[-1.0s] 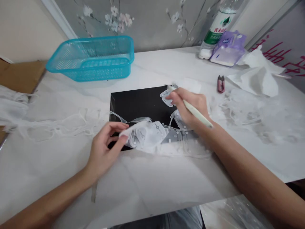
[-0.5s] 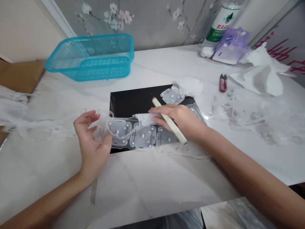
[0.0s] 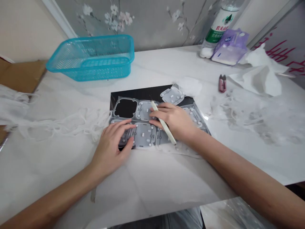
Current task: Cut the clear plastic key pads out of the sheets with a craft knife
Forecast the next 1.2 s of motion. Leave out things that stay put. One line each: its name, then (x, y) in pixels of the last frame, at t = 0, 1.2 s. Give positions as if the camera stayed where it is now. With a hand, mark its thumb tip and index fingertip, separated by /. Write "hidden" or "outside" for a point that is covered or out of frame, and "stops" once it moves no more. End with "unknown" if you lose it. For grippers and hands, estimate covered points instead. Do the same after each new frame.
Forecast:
white craft knife: (163, 123) (153, 144)
left hand: (132, 137)/(136, 129) (136, 138)/(137, 136)
right hand: (150, 122)/(151, 118) (144, 135)/(141, 135)

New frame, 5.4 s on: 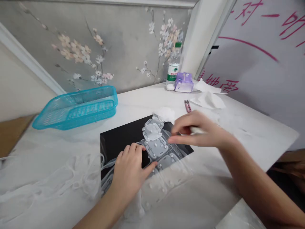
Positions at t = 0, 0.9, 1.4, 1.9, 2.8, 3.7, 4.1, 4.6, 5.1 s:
white craft knife: (195, 130) (168, 149) (168, 158) (167, 158) (223, 96) (181, 122) (185, 115) (165, 146) (168, 149)
clear plastic key pad sheet: (158, 162) (150, 165) (151, 168) (152, 171) (146, 189) (150, 156) (154, 150) (153, 148) (155, 150)
left hand: (153, 161)/(145, 153) (151, 147)/(146, 140) (152, 147)/(144, 141) (155, 151)/(149, 147) (146, 166)/(143, 171) (154, 159)/(148, 139) (141, 157)/(136, 157) (158, 157)/(154, 149) (159, 160)/(152, 160)
right hand: (167, 139)/(168, 138) (158, 150)/(153, 141) (157, 152)/(152, 147) (157, 153)/(154, 151) (214, 96)/(209, 98) (175, 123)/(175, 125) (179, 116)/(179, 109) (158, 140)/(156, 138) (158, 142)/(158, 142)

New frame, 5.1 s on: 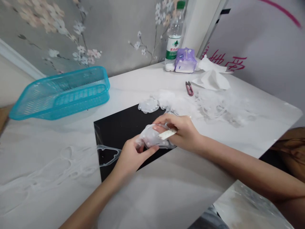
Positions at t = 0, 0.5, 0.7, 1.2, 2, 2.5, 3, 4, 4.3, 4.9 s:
white craft knife: (167, 134) (161, 129) (167, 133) (209, 120) (189, 146) (191, 143) (194, 143) (199, 156) (199, 160) (193, 147)
clear plastic key pad sheet: (152, 137) (150, 136) (148, 132) (154, 129) (156, 126) (156, 127) (156, 128) (159, 128) (159, 129) (157, 130)
left hand: (158, 146)/(151, 147) (152, 145)/(151, 137) (149, 137)/(146, 139) (144, 130)/(146, 137) (146, 135)/(148, 145) (146, 138)/(147, 145) (145, 140)/(147, 149) (146, 142)/(147, 151) (146, 143)/(146, 154) (140, 143)/(140, 152)
right hand: (156, 128)/(156, 127) (154, 123)/(154, 124) (158, 122)/(155, 119) (227, 103)/(173, 122) (168, 152)/(161, 142) (172, 147)/(161, 144) (180, 150)/(163, 146) (184, 168)/(165, 152) (179, 169)/(165, 153) (182, 143)/(166, 150)

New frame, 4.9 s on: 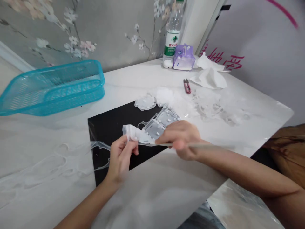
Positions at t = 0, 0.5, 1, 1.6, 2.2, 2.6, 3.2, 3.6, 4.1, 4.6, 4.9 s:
white craft knife: (188, 146) (159, 138) (165, 139) (165, 126) (165, 129) (163, 134) (159, 137) (170, 122) (167, 122) (159, 129) (160, 131)
clear plastic key pad sheet: (152, 128) (151, 127) (150, 126) (147, 128) (146, 131) (150, 131) (150, 128) (150, 131) (147, 135) (150, 131) (151, 131)
clear plastic key pad: hidden hidden hidden hidden hidden hidden hidden (152, 131) (149, 129) (152, 142) (153, 143)
left hand: (135, 141)/(135, 150) (134, 140)/(138, 144) (143, 138)/(144, 139) (142, 139)/(141, 145) (138, 133)/(137, 134) (148, 141)/(149, 144) (144, 137)/(142, 143) (136, 137)/(139, 140) (130, 139)/(137, 146) (146, 138)/(139, 139) (143, 136)/(139, 141)
right hand: (177, 142)/(162, 148) (143, 147)/(139, 139) (147, 140)/(142, 134) (154, 123)/(150, 125) (154, 131)/(155, 133) (148, 137)/(145, 134) (147, 140)/(148, 140) (154, 120)/(155, 122) (151, 122)/(154, 121) (150, 135)/(154, 137) (149, 137)/(161, 139)

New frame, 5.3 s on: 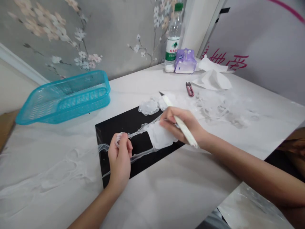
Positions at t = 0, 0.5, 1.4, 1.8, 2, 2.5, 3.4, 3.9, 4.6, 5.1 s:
white craft knife: (180, 122) (204, 93) (165, 125) (165, 132) (165, 137) (166, 132) (198, 97) (177, 117) (166, 135) (176, 135)
clear plastic key pad sheet: (152, 135) (153, 129) (148, 133) (144, 135) (147, 133) (148, 132) (163, 126) (157, 132) (151, 133) (151, 137)
clear plastic key pad: (161, 135) (180, 100) (168, 102) (168, 102) (168, 102) (168, 102) hidden hidden hidden hidden
left hand: (127, 134)/(128, 147) (126, 134)/(128, 140) (152, 146)/(152, 148) (148, 141)/(149, 142) (149, 144)/(149, 141) (145, 141)/(147, 148) (139, 144)/(143, 150) (140, 150)/(142, 133) (142, 145)/(148, 132) (149, 140)/(149, 136)
right hand: (162, 123)/(177, 126) (188, 87)/(197, 93) (152, 133)/(152, 126) (150, 145)/(146, 132) (150, 146)/(145, 140) (153, 132)/(150, 135) (187, 90)/(186, 96) (165, 113)/(169, 119) (155, 139)/(150, 140) (160, 135)/(160, 142)

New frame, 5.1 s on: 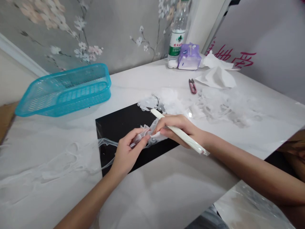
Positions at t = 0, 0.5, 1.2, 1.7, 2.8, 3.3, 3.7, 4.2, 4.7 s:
white craft knife: (177, 132) (203, 94) (169, 120) (165, 126) (191, 104) (201, 95) (226, 85) (165, 120) (180, 110)
clear plastic key pad sheet: (152, 132) (159, 130) (150, 129) (146, 127) (162, 125) (161, 126) (149, 141) (145, 137) (149, 120)
clear plastic key pad: hidden (185, 90) (171, 98) (171, 98) hidden hidden hidden hidden hidden
clear plastic key pad: hidden hidden hidden hidden (167, 105) (176, 97) (209, 80) hidden hidden
left hand: (149, 136)/(149, 132) (143, 132)/(138, 135) (157, 149)/(154, 137) (151, 135)/(150, 133) (142, 145)/(142, 150) (139, 137)/(129, 154) (134, 142)/(119, 151) (138, 134)/(130, 133) (136, 129)/(129, 125)
right hand: (161, 130)/(160, 138) (193, 81)/(191, 86) (156, 120)/(156, 121) (153, 134)/(149, 130) (179, 93)/(175, 99) (191, 85)/(190, 92) (185, 87)/(185, 88) (154, 130)/(155, 120) (164, 117)/(175, 110)

